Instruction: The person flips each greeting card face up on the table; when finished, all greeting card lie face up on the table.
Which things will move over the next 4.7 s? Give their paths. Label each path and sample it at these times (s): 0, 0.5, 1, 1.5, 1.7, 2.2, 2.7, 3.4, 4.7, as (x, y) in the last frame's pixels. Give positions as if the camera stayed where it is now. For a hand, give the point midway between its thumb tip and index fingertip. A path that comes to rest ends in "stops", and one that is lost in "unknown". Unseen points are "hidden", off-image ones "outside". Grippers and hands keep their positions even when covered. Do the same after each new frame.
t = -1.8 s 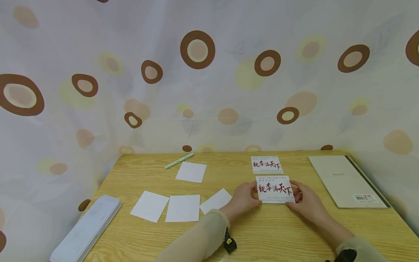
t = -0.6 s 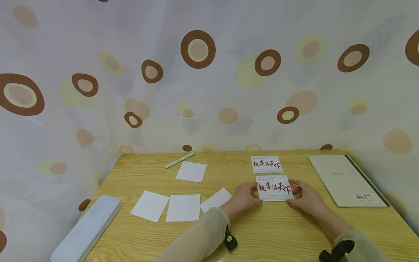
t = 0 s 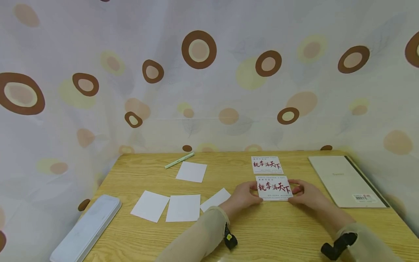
left hand: (264, 190) (263, 188) (262, 188) (260, 188) (259, 187) (257, 185) (249, 183) (234, 183) (225, 183)
right hand: (290, 188) (292, 186) (292, 186) (293, 186) (293, 186) (294, 183) (288, 181) (268, 180) (252, 179)

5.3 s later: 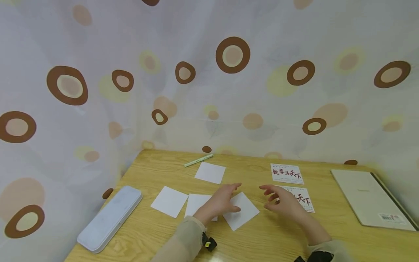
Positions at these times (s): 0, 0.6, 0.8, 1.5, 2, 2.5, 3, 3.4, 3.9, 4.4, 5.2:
white greeting card with red calligraphy: (240, 211) (240, 211) (240, 211) (241, 213) (242, 211) (242, 211) (242, 209) (242, 208) (246, 207) (248, 207) (249, 204)
left hand: (244, 194) (244, 201) (245, 202) (246, 206) (246, 205) (244, 205) (244, 204) (244, 203) (247, 204) (248, 207) (249, 203)
right hand: (264, 194) (261, 201) (259, 203) (257, 207) (254, 207) (253, 206) (254, 205) (254, 205) (257, 203) (261, 200) (263, 197)

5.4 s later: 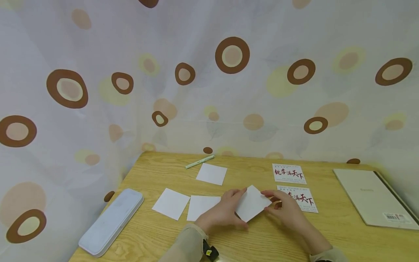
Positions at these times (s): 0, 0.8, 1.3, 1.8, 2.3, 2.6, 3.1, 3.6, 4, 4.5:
white greeting card with red calligraphy: (251, 204) (253, 202) (253, 201) (254, 201) (256, 200) (257, 199) (257, 197) (257, 194) stops
left hand: (251, 203) (255, 201) (256, 202) (253, 200) (252, 201) (252, 200) (251, 195) (249, 192) (247, 190) (246, 188)
right hand: (266, 198) (268, 195) (268, 193) (270, 191) (271, 190) (272, 189) (273, 186) stops

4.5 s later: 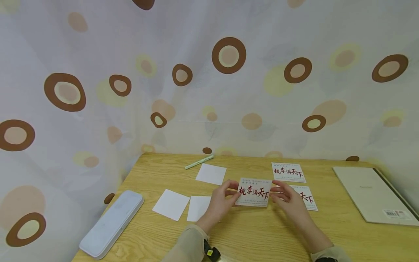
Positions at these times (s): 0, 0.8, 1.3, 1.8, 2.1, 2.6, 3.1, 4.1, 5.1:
white greeting card with red calligraphy: (253, 192) (252, 189) (255, 186) (255, 184) (257, 183) (259, 182) (259, 180) (259, 176) (259, 176)
left hand: (245, 188) (243, 180) (244, 180) (244, 180) (246, 181) (247, 181) (247, 179) (247, 177) (247, 176)
right hand: (273, 185) (271, 186) (273, 184) (273, 182) (273, 181) (274, 181) (275, 179) stops

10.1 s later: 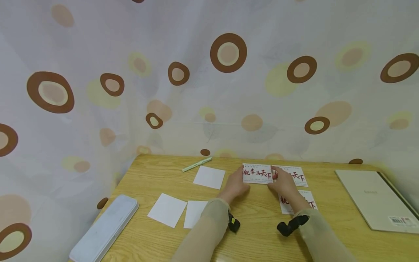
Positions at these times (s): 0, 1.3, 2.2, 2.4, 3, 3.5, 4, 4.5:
left hand: (248, 174) (249, 173) (241, 170) (237, 171) (220, 175) (212, 182) (207, 190) (206, 197)
right hand: (272, 174) (271, 174) (268, 171) (265, 172) (255, 178) (248, 184) (239, 189) (232, 196)

